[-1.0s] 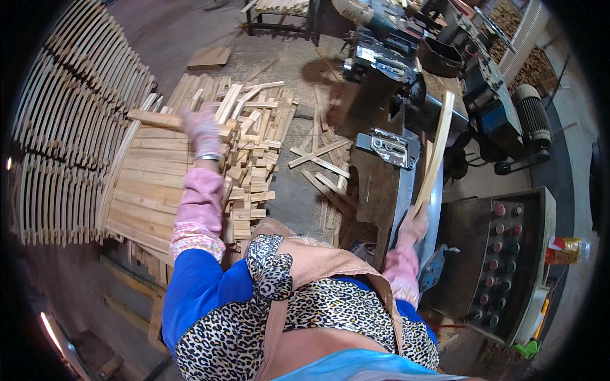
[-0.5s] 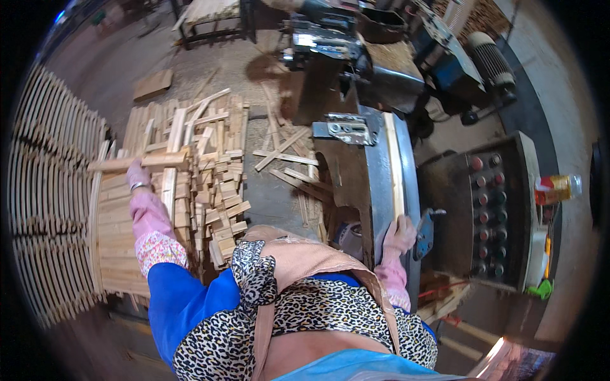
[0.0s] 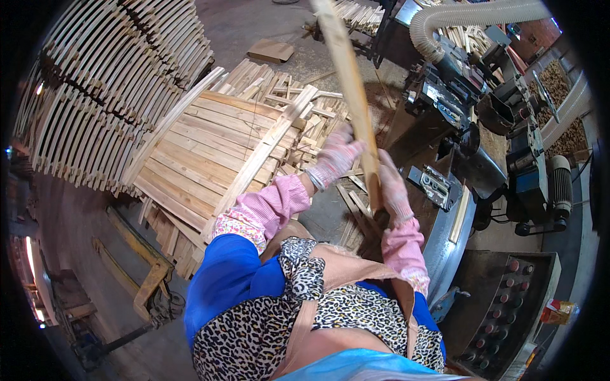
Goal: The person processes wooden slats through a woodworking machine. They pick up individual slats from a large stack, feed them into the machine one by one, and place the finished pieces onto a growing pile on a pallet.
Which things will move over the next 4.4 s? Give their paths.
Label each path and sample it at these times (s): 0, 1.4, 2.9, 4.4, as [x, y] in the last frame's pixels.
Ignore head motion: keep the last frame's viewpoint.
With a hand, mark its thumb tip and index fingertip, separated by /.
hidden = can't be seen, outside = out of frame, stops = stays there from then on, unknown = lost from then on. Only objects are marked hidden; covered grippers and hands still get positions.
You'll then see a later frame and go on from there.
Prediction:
tan wooden slat: [352, 95] [397, 139] [463, 209] hidden
orange-edged wooden slat: [172, 121] [172, 121] [447, 229] [457, 241]
long pale wooden slat: [262, 154] [262, 154] [262, 154] [220, 157]
left hand: [353, 137]/[349, 119] [229, 104]/[226, 101] [301, 167]/[288, 143] [229, 163]/[224, 164]
right hand: [383, 169]/[382, 158] [396, 183]/[396, 179] [421, 273]/[430, 265] [433, 272]/[436, 269]

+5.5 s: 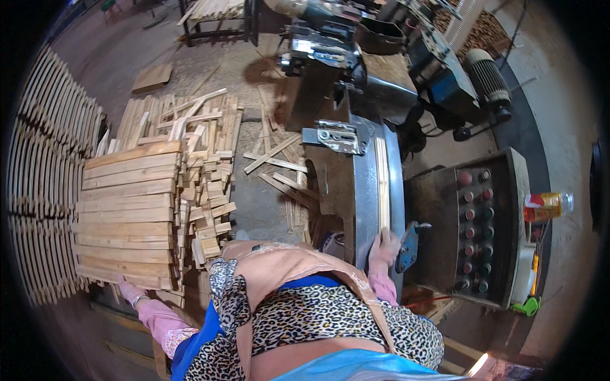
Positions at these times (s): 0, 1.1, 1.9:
long pale wooden slat: [382, 188] [381, 128] hidden
light wooden slat: [124, 279] [379, 206] [379, 141]
light wooden slat: [124, 268] [213, 178] [349, 153]
left hand: [116, 268]/[122, 268] [212, 165]/[215, 172] [124, 226]/[111, 230]
right hand: [380, 234]/[384, 227] [370, 258]/[379, 249] [358, 210]/[364, 196]

